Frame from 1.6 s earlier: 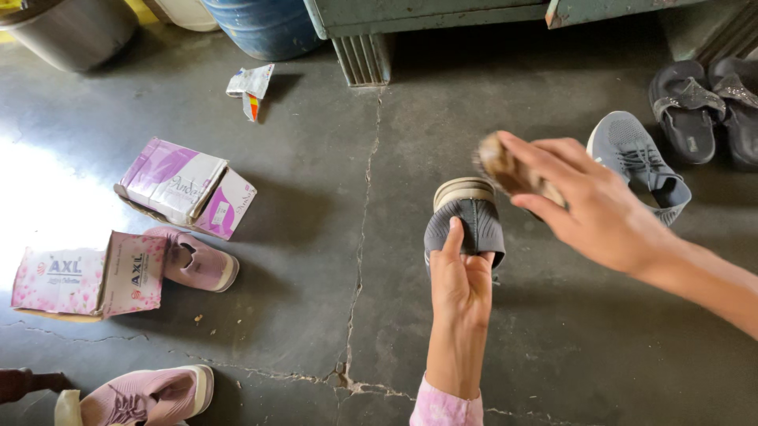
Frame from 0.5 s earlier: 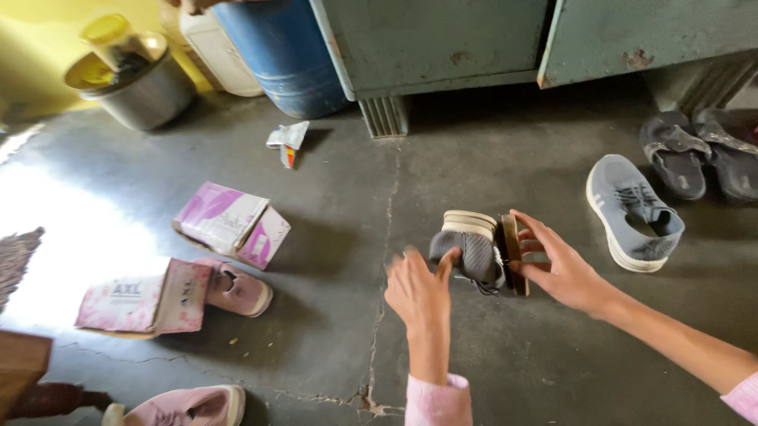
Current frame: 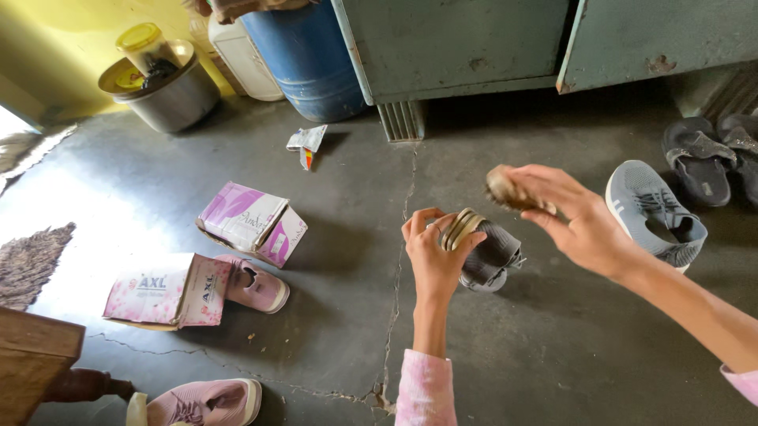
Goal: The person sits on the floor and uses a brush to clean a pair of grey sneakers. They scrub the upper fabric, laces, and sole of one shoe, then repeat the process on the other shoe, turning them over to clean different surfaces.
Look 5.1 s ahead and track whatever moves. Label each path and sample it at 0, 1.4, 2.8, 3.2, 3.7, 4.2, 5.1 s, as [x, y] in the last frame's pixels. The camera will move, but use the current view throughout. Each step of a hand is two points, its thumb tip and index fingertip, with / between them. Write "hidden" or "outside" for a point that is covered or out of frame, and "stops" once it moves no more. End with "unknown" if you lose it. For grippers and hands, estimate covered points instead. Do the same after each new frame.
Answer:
grey sneaker with cream sole: [481, 248] [489, 249] [486, 275] [463, 281] [466, 273] [480, 259] [476, 243]
wooden shoe brush: [515, 192] [485, 204] [568, 261] [573, 287] [558, 287] [517, 245] [496, 255]
left hand: [484, 239]/[457, 217] [489, 238]/[462, 206] [492, 322]/[513, 286] [489, 341]/[442, 323] [483, 319]/[463, 308] [489, 280]/[471, 251] [494, 266]/[488, 246]
right hand: [529, 222]/[509, 178] [504, 226]/[489, 183] [579, 249]/[569, 239] [579, 272]/[569, 275] [565, 274]/[552, 265] [536, 269]/[497, 230] [540, 270]/[490, 254]

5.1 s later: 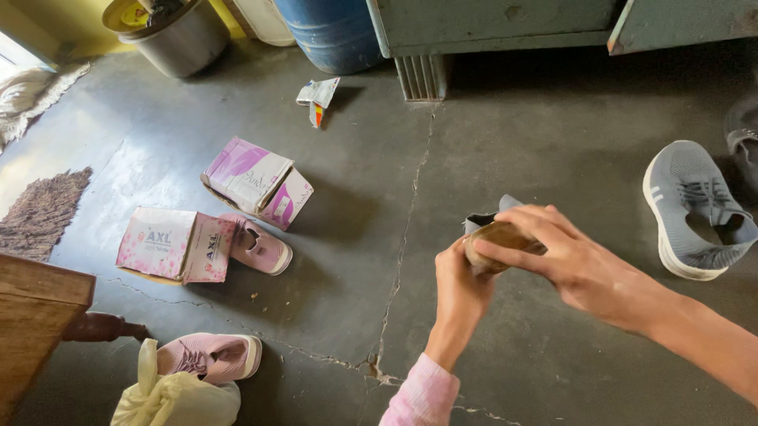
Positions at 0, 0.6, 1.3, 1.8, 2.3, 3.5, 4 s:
grey sneaker with cream sole: [483, 227] [527, 221] [508, 237] [498, 257] [506, 242] [509, 214] [500, 215]
wooden shoe brush: [502, 244] [546, 183] [527, 177] [498, 212] [537, 183] [551, 188] [537, 187]
left hand: [500, 254]/[497, 231] [536, 215]/[504, 171] [511, 220]/[486, 195] [508, 236]/[484, 204] [510, 224]/[489, 195] [502, 192]/[491, 166] [492, 196]/[478, 165]
right hand: [551, 264]/[493, 244] [576, 218]/[544, 171] [550, 201]/[514, 162] [537, 229]/[487, 202] [577, 204]/[511, 160] [547, 197]/[549, 148] [539, 204]/[537, 154]

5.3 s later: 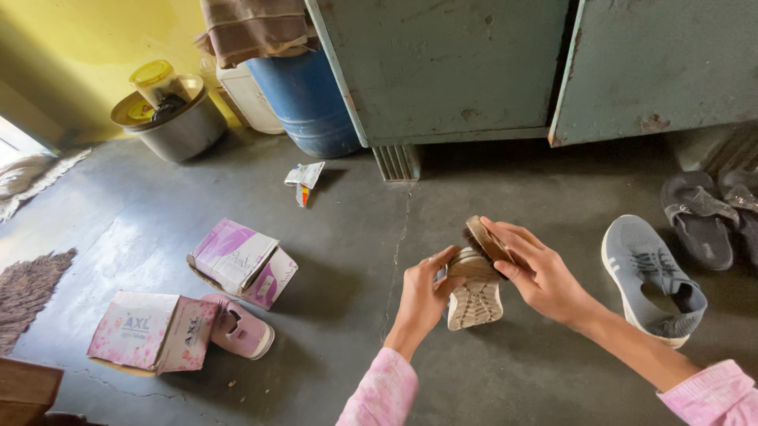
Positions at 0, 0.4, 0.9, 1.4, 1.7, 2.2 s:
grey sneaker with cream sole: [474, 290] [480, 290] [496, 286] [487, 293] stops
wooden shoe brush: [489, 244] [504, 255] [510, 248] [495, 260] [502, 247] [500, 246]
left hand: [463, 279]/[456, 245] [469, 282]/[465, 251] [492, 283]/[485, 256] [481, 276]/[470, 242] [478, 274]/[467, 245] [476, 282]/[465, 251]
right hand: [506, 277]/[496, 235] [525, 286]/[502, 244] [546, 266]/[482, 249] [536, 272]/[476, 262] [530, 266]/[480, 238] [514, 276]/[492, 223]

